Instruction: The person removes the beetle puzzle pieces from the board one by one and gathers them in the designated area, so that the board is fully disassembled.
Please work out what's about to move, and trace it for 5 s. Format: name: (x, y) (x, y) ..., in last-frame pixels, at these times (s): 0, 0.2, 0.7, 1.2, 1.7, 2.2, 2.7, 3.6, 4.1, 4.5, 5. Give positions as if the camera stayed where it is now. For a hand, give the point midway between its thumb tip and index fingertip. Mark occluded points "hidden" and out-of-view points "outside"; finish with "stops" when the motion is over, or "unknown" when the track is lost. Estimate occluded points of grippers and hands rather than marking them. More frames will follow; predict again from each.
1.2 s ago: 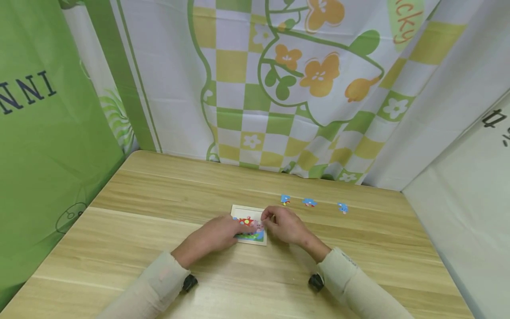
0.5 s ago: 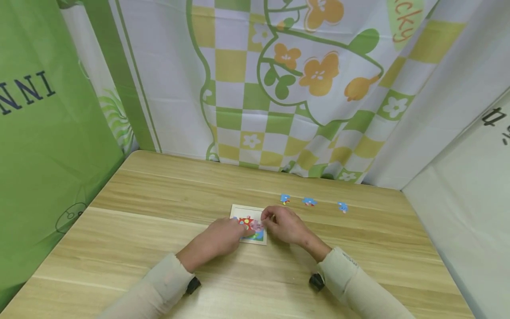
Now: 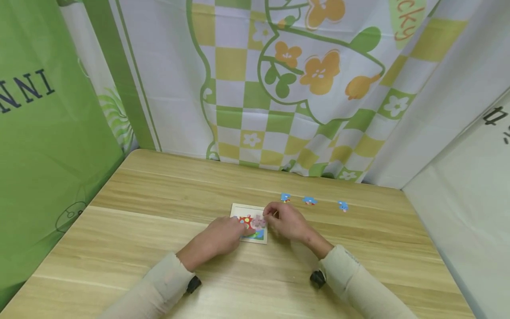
pink puzzle piece: (258, 222) (264, 221) (295, 220) (325, 220) (341, 222) (346, 224) stops
right hand: (268, 216) (274, 216) (303, 216) (332, 215) (347, 217) (351, 219) (350, 219) (318, 217) (280, 224) (260, 221) (258, 222)

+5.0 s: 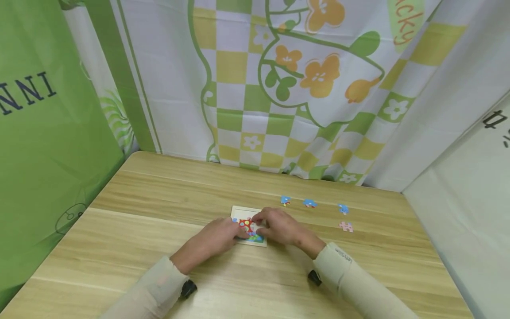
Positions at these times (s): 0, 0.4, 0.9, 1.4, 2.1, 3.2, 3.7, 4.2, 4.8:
red puzzle piece with yellow spots: (248, 224) (248, 224) (249, 222) (259, 220) (298, 218) (312, 215) stops
right hand: (258, 224) (259, 226) (258, 221) (268, 217) (305, 213) (318, 212) (318, 213) (318, 213) (306, 210)

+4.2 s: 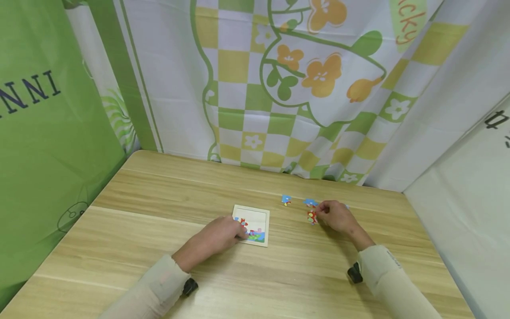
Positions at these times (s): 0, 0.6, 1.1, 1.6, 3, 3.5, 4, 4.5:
right hand: (319, 213) (307, 209) (270, 222) (255, 226) (253, 228) (253, 224) stops

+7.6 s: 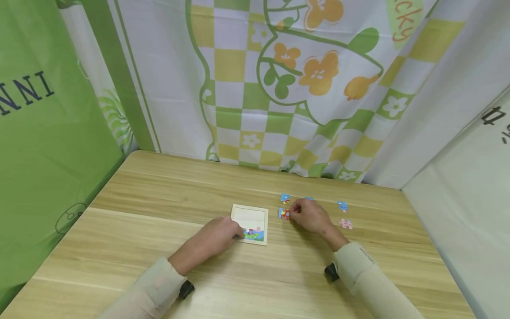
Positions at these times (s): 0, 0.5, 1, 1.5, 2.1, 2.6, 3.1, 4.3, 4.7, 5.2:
blue-green puzzle piece with pink tab: (260, 235) (260, 235) (260, 235) (260, 235) (259, 234) (259, 235) (261, 235) (271, 235) (294, 238) (324, 238)
right hand: (294, 213) (293, 214) (281, 220) (268, 230) (267, 234) (266, 235) (266, 235) (278, 230) (302, 234) (331, 234)

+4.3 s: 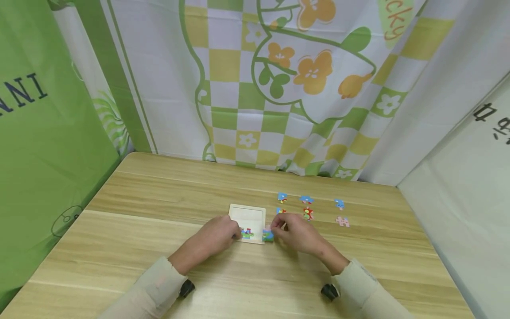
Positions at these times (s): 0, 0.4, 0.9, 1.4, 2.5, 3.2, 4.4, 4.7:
blue-green puzzle piece with pink tab: (268, 234) (291, 236) (320, 236) (336, 238) (345, 239) stops
right hand: (275, 229) (299, 232) (327, 232) (341, 233) (351, 236) (348, 232) (265, 231) (257, 232)

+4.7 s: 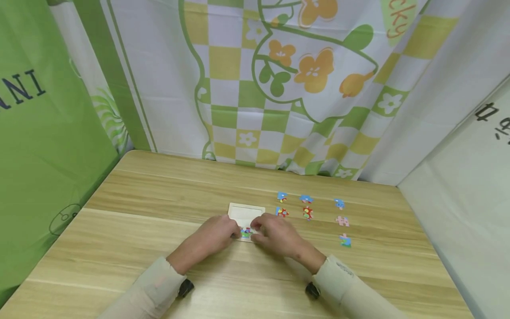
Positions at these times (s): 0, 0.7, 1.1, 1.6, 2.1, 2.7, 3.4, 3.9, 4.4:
green and purple puzzle piece: (246, 233) (246, 233) (244, 234) (243, 234) (243, 233) (244, 233) (270, 233) (296, 232) (307, 234)
right hand: (256, 231) (252, 232) (253, 232) (252, 232) (253, 232) (254, 228) (280, 227) (304, 226) (315, 227)

